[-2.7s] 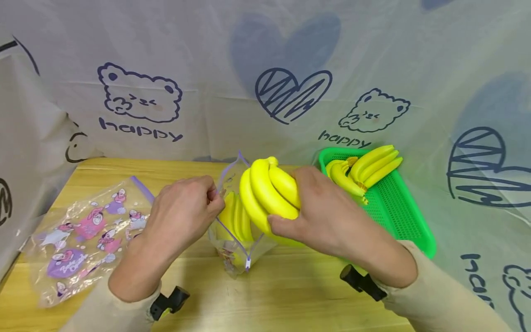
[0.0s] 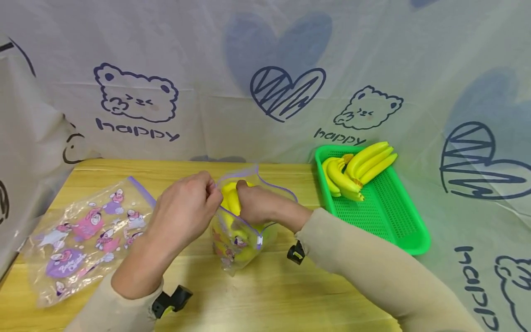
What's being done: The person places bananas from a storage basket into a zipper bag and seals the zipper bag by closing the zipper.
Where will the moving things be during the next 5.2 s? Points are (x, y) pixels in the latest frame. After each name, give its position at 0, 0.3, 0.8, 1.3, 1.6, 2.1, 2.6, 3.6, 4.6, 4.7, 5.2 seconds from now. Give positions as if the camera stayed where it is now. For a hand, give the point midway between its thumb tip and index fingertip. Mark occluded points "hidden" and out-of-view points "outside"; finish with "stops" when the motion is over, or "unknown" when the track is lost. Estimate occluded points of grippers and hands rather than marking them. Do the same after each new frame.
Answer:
yellow banana bunch: (235, 205) (232, 201) (227, 199) (225, 201) (228, 203) (233, 222) (235, 221) (243, 213) stops
clear printed zipper bag with purple zip: (241, 232) (240, 229) (235, 225) (235, 215) (234, 213) (235, 224) (237, 224) (244, 215) (247, 223) stops
left hand: (212, 194) (212, 196) (202, 187) (193, 187) (202, 179) (215, 182) (215, 180) (209, 212) (184, 202) stops
right hand: (236, 199) (236, 198) (231, 199) (272, 189) (266, 192) (258, 206) (270, 169) (280, 164) (305, 182) (305, 185) (289, 197)

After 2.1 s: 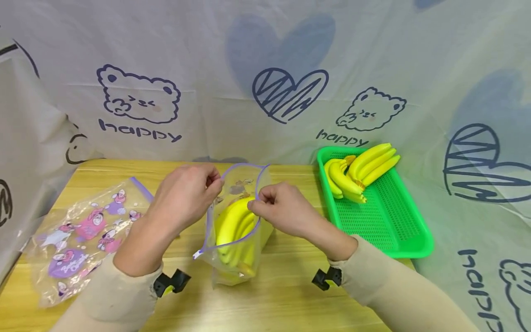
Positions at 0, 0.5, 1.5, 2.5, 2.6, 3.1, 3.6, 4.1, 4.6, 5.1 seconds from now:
yellow banana bunch: (235, 224) (237, 223) (245, 214) (250, 218) (250, 219) (246, 218) (247, 223) (248, 223) (251, 218) (249, 218)
clear printed zipper bag with purple zip: (237, 226) (239, 226) (246, 217) (249, 225) (249, 226) (247, 225) (247, 230) (246, 229) (250, 225) (248, 225)
left hand: (217, 184) (217, 182) (211, 213) (186, 203) (186, 205) (189, 205) (188, 205) stops
right hand: (260, 208) (272, 170) (282, 166) (307, 184) (307, 187) (291, 199) (294, 201) stops

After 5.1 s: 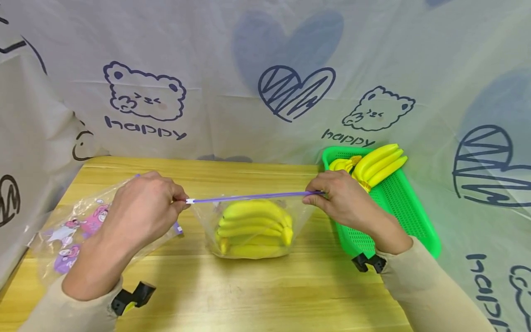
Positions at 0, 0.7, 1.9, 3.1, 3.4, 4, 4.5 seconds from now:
yellow banana bunch: (253, 218) (251, 216) (239, 233) (241, 232) (242, 233) (243, 231) (242, 225)
left hand: (188, 203) (189, 195) (190, 195) (194, 197) stops
right hand: (300, 198) (295, 196) (198, 193) (211, 196) (205, 198) (217, 196) (227, 194)

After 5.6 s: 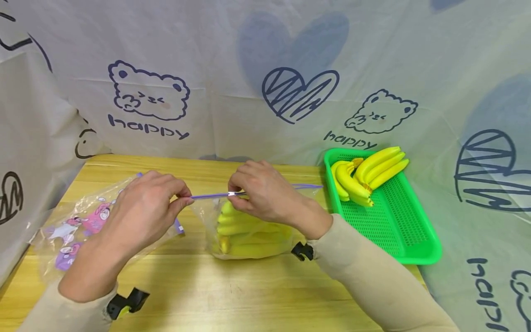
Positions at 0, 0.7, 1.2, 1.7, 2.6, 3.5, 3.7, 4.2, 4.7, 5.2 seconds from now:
yellow banana bunch: (245, 225) (245, 224) (245, 221) (246, 217) (245, 216) (241, 215) (239, 214) (235, 212) (236, 208) (246, 182)
clear printed zipper bag with purple zip: (250, 227) (250, 227) (248, 225) (247, 224) (245, 223) (240, 221) (237, 220) (233, 218) (235, 214) (245, 185)
left hand: (193, 198) (192, 200) (187, 200) (184, 200) (182, 199) (177, 196) (173, 196) (166, 195) (171, 186) (186, 168)
right hand: (232, 193) (239, 196) (247, 195) (256, 192) (269, 192) (281, 189) (285, 188) (292, 187) (291, 178) (298, 164)

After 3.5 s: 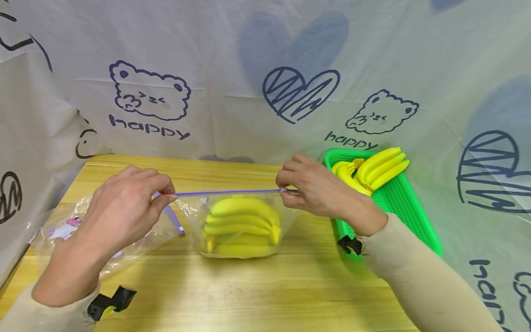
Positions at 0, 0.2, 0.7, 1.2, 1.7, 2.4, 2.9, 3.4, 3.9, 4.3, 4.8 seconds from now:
yellow banana bunch: (241, 215) (239, 214) (235, 212) (236, 208) (247, 182) (246, 206) (245, 231) (245, 248) (247, 256) (245, 255) (247, 247)
clear printed zipper bag with purple zip: (240, 221) (237, 220) (233, 219) (235, 214) (246, 185) (248, 206) (246, 222) (246, 236) (246, 245) (245, 242) (247, 234)
left hand: (177, 196) (173, 195) (166, 195) (171, 185) (186, 168) (190, 212) (191, 245) (190, 276) (212, 263) (237, 250) (239, 243)
right hand: (281, 190) (286, 189) (292, 187) (292, 179) (298, 164) (303, 204) (301, 236) (300, 263) (281, 263) (256, 250) (257, 243)

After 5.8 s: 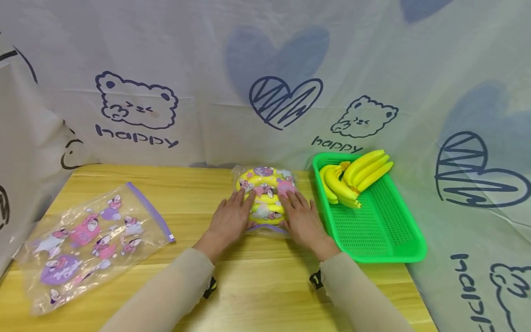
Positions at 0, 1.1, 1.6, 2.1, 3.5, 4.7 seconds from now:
empty clear printed zipper bag: (93, 243) (93, 243) (93, 243) (93, 243) (93, 243) (109, 242)
left hand: (255, 206) (257, 206) (255, 206) (253, 206) (175, 206) (164, 229)
right hand: (278, 205) (272, 200) (270, 200) (269, 200) (250, 205) (235, 213)

